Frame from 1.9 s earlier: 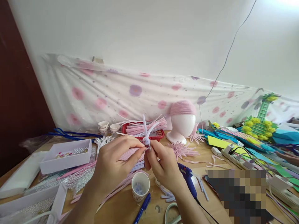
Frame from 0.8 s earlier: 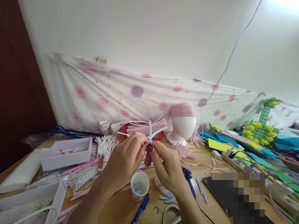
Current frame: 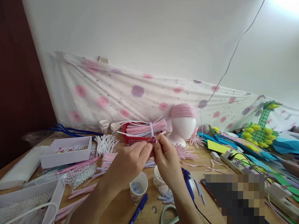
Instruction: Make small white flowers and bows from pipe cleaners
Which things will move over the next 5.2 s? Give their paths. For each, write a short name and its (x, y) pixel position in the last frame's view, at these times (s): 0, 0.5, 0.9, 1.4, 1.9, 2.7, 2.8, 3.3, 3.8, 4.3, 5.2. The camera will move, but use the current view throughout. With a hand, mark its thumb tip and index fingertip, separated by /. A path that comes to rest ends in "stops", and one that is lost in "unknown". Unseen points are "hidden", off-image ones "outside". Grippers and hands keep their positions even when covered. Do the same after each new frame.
pale lavender pipe cleaner flower with two tails: (153, 139) (148, 140) (150, 142) (151, 143) (150, 144) (146, 144) (147, 145) (146, 145) (149, 146) (150, 147) (148, 150)
left hand: (148, 149)/(150, 155) (142, 148)/(143, 156) (145, 148)/(144, 156) (148, 148)/(146, 158) (142, 141)/(143, 152) (143, 145)/(143, 157) (143, 144)/(142, 158) (145, 141)/(141, 155) (148, 143)/(145, 156) (148, 144)/(144, 159) (143, 145)/(140, 160)
right hand: (153, 139)/(154, 150) (148, 141)/(148, 151) (151, 143)/(150, 149) (155, 144)/(151, 147) (154, 142)/(151, 147) (153, 151)/(150, 141) (151, 154)/(148, 142) (150, 154)/(146, 142) (152, 153)/(146, 146) (155, 151)/(149, 148) (150, 154)/(150, 152)

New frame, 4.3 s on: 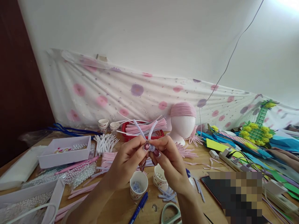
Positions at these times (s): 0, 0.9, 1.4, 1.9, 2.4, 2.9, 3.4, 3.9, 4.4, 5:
pale lavender pipe cleaner flower with two tails: (151, 146) (148, 149) (151, 151) (148, 147) (148, 140) (144, 141) (145, 146) (145, 149) (147, 151) (150, 149)
left hand: (148, 143)/(144, 158) (144, 145)/(140, 159) (148, 147)/(143, 161) (145, 140)/(141, 152) (152, 144)/(147, 144) (152, 146)/(143, 146) (151, 150)/(143, 152) (147, 150)/(142, 157) (149, 144)/(144, 157) (151, 142)/(150, 153)
right hand: (156, 150)/(150, 147) (151, 153)/(151, 151) (153, 158)/(158, 165) (150, 154)/(158, 164) (152, 146)/(148, 157) (150, 145)/(145, 156) (148, 152)/(154, 162) (146, 157)/(151, 165) (148, 156)/(149, 166) (153, 153)/(153, 164)

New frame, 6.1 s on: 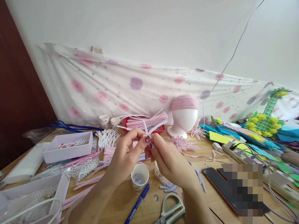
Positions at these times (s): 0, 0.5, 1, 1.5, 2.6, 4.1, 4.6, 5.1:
pale lavender pipe cleaner flower with two tails: (149, 139) (148, 146) (149, 137) (150, 143) (152, 146) (151, 143) (149, 141) (149, 139)
left hand: (153, 135)/(148, 146) (149, 144)/(146, 153) (149, 134)/(146, 148) (150, 143)/(139, 155) (150, 143)/(151, 155) (147, 139)/(146, 148) (147, 138)/(146, 148) (148, 136)/(148, 150)
right hand: (150, 147)/(152, 154) (150, 153)/(153, 161) (150, 144)/(147, 153) (154, 148)/(159, 155) (153, 141)/(156, 158) (154, 134)/(156, 149) (155, 136)/(155, 151) (150, 137)/(154, 155)

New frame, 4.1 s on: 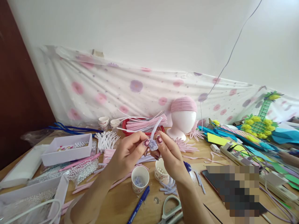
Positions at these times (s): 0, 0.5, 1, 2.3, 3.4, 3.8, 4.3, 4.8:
pale lavender pipe cleaner flower with two tails: (153, 144) (150, 143) (151, 141) (146, 141) (135, 157) (144, 150) stops
left hand: (149, 140)/(148, 150) (148, 140)/(147, 150) (150, 137)/(149, 151) (148, 142)/(149, 139) (156, 147)/(170, 149) (154, 168)/(158, 138) (147, 153)/(145, 149) (148, 157)/(147, 151)
right hand: (156, 136)/(158, 150) (156, 137)/(156, 153) (152, 139)/(155, 156) (153, 141)/(150, 151) (142, 151)/(138, 163) (146, 146)/(142, 157) (152, 138)/(157, 154) (150, 137)/(155, 150)

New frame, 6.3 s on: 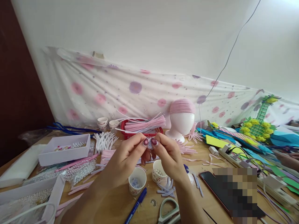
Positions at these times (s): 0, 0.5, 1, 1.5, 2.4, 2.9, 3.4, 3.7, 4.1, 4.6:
pale lavender pipe cleaner flower with two tails: (150, 144) (148, 140) (150, 143) (146, 147) (150, 149) (151, 146) (149, 140) (150, 141) (149, 139) (144, 142)
left hand: (150, 140)/(147, 152) (148, 138)/(147, 151) (146, 139)/(143, 155) (145, 141)/(144, 154) (149, 144)/(150, 157) (147, 142)/(146, 157) (146, 141)/(148, 150) (147, 144)/(148, 153) (144, 140)/(147, 140) (142, 136)/(142, 130)
right hand: (151, 141)/(158, 156) (150, 134)/(152, 150) (158, 135)/(157, 154) (149, 141)/(152, 158) (151, 142)/(158, 160) (154, 138)/(156, 158) (151, 139)/(152, 155) (153, 140)/(151, 157) (156, 135)/(150, 147) (147, 139)/(145, 140)

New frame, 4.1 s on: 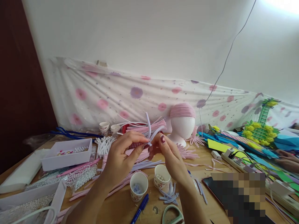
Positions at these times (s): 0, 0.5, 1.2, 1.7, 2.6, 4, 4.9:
pale lavender pipe cleaner flower with two tails: (150, 142) (145, 146) (141, 151) (142, 147) (148, 151) (141, 150) (138, 151)
left hand: (145, 143)/(149, 144) (143, 140)/(144, 134) (141, 150)/(144, 148) (137, 152)/(141, 150) (140, 151)/(146, 153) (142, 163)/(144, 161) (129, 149)/(129, 154)
right hand: (156, 139)/(152, 151) (148, 143)/(147, 144) (146, 150)/(140, 153) (146, 146)/(137, 149) (148, 149)/(145, 156) (145, 150)/(143, 146) (143, 154)/(141, 147)

